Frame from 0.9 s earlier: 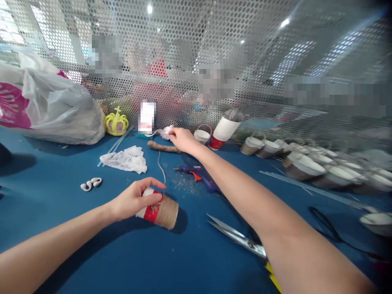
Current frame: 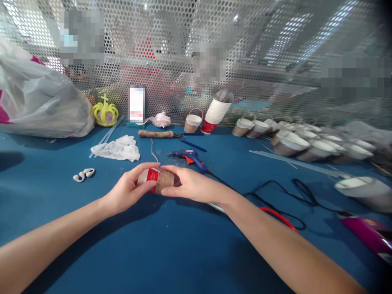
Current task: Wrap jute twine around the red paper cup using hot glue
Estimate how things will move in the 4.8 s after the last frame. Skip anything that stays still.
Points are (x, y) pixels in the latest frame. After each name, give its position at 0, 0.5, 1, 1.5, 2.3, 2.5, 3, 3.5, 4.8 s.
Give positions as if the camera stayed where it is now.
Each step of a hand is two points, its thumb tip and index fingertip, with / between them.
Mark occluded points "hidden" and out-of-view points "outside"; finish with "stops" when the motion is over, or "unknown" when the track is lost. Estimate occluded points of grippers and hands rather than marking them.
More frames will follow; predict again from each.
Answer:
blue hot glue gun: (189, 157) (189, 157) (189, 149) (193, 179) (189, 191) (189, 192) (191, 189) (189, 194) (190, 179)
left hand: (156, 182)/(159, 167) (151, 173)/(153, 176) (149, 173)/(151, 177) (149, 172)/(150, 176) (148, 171)/(150, 175) (148, 171)/(150, 175) (149, 175)/(151, 176) (148, 174)/(150, 176) (148, 180)/(153, 179)
right hand: (160, 189)/(157, 169) (173, 172)/(173, 160) (193, 160)/(195, 151) (186, 191)/(195, 199) (183, 197)/(193, 203) (184, 198)/(194, 205) (185, 195)/(194, 201) (184, 198)/(194, 206) (185, 188)/(201, 198)

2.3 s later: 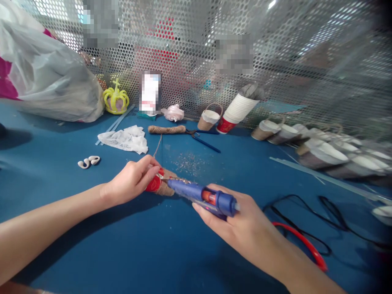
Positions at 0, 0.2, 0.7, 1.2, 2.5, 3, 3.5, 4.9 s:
blue hot glue gun: (203, 197) (204, 199) (206, 195) (203, 201) (207, 184) (207, 184) (207, 191) (205, 201)
left hand: (157, 168)/(158, 171) (157, 168)/(158, 171) (157, 172)/(159, 173) (157, 171)/(158, 173) (156, 177)/(161, 177) stops
right hand: (196, 203)/(206, 212) (196, 204)/(208, 214) (197, 201)/(208, 209) (196, 205)/(208, 215) (199, 193)/(217, 208) (199, 195)/(216, 207) (199, 198)/(211, 208) (200, 206)/(214, 218)

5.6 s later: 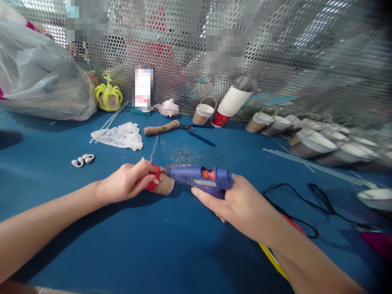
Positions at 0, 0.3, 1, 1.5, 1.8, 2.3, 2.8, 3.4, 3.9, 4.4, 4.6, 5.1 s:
blue hot glue gun: (202, 177) (201, 174) (201, 174) (203, 177) (203, 178) (203, 183) (200, 189) (202, 183) (213, 143) (206, 145) stops
left hand: (151, 175)/(156, 173) (152, 176)/(155, 177) (153, 180)/(155, 180) (154, 179)/(157, 179) (154, 178)/(157, 178) (152, 176)/(158, 174) (151, 172)/(154, 171) (151, 171)/(154, 170) (150, 174)/(154, 172) (152, 177)/(156, 176) (155, 182)/(157, 180) (152, 164)/(153, 160)
right hand: (193, 189)/(211, 204) (193, 186)/(213, 203) (194, 186)/(214, 202) (194, 189)/(217, 206) (195, 190)/(219, 205) (196, 193)/(213, 204) (196, 196)/(208, 206) (194, 195)/(206, 203) (206, 145)/(211, 155) (174, 142)/(178, 157) (142, 151)/(145, 164) (163, 140)/(163, 150)

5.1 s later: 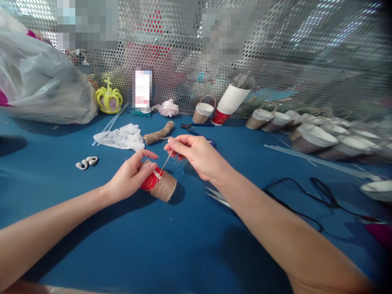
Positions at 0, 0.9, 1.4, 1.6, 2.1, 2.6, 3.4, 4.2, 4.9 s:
red paper cup wrapped in twine: (159, 184) (160, 186) (163, 186) (163, 187) (165, 189) (163, 185) (161, 184) (165, 189) (166, 191)
left hand: (155, 164)/(156, 160) (156, 165)/(157, 162) (154, 168)/(156, 165) (154, 170)/(157, 167) (154, 172)/(157, 169) (153, 169)/(156, 165) (154, 164)/(156, 162) (153, 172)/(157, 169) (154, 175)/(160, 173)
right hand: (165, 141)/(166, 150) (170, 143)/(171, 154) (169, 146)/(170, 157) (168, 149)/(169, 159) (165, 154)/(168, 164) (171, 148)/(172, 160) (173, 146)/(176, 158) (169, 151)/(171, 163) (162, 159)/(166, 170)

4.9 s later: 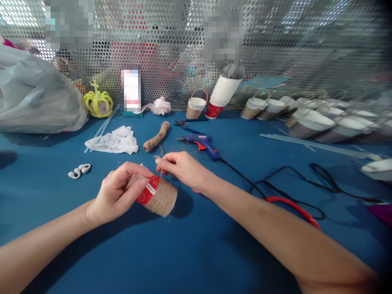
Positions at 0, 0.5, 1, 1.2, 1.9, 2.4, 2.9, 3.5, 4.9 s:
red paper cup wrapped in twine: (157, 195) (151, 181) (146, 169) (147, 171) (147, 171) (147, 172) (149, 172) (149, 173) (146, 165)
left hand: (144, 180)/(149, 177) (138, 166)/(141, 163) (135, 161)/(140, 158) (137, 163)/(142, 161) (138, 162)/(142, 161) (138, 162)/(143, 161) (139, 166)/(144, 163) (139, 164)/(144, 161) (133, 158)/(138, 155)
right hand: (154, 161)/(158, 172) (154, 153)/(154, 168) (149, 167)/(149, 157) (149, 168)/(150, 160) (148, 169)/(149, 161) (148, 172)/(149, 162) (151, 166)/(151, 161) (150, 167)/(151, 161) (150, 165)/(150, 154)

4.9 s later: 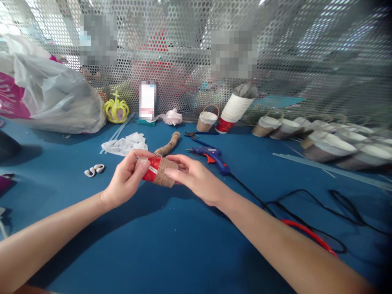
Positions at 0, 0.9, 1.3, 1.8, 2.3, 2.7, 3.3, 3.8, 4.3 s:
red paper cup wrapped in twine: (159, 171) (162, 185) stops
blue hot glue gun: (210, 154) (211, 154) (216, 144) (202, 182) (196, 187) (196, 187) (196, 188) (193, 197) (197, 190)
left hand: (149, 162)/(153, 160) (157, 172)/(157, 176) stops
right hand: (163, 171)/(162, 161) (217, 162)/(216, 162) (213, 160)/(212, 157) (194, 193)/(207, 205) (194, 196)/(206, 207) (193, 197)/(206, 206) (194, 197)/(199, 201) (193, 201)/(201, 209) (194, 197)/(201, 203)

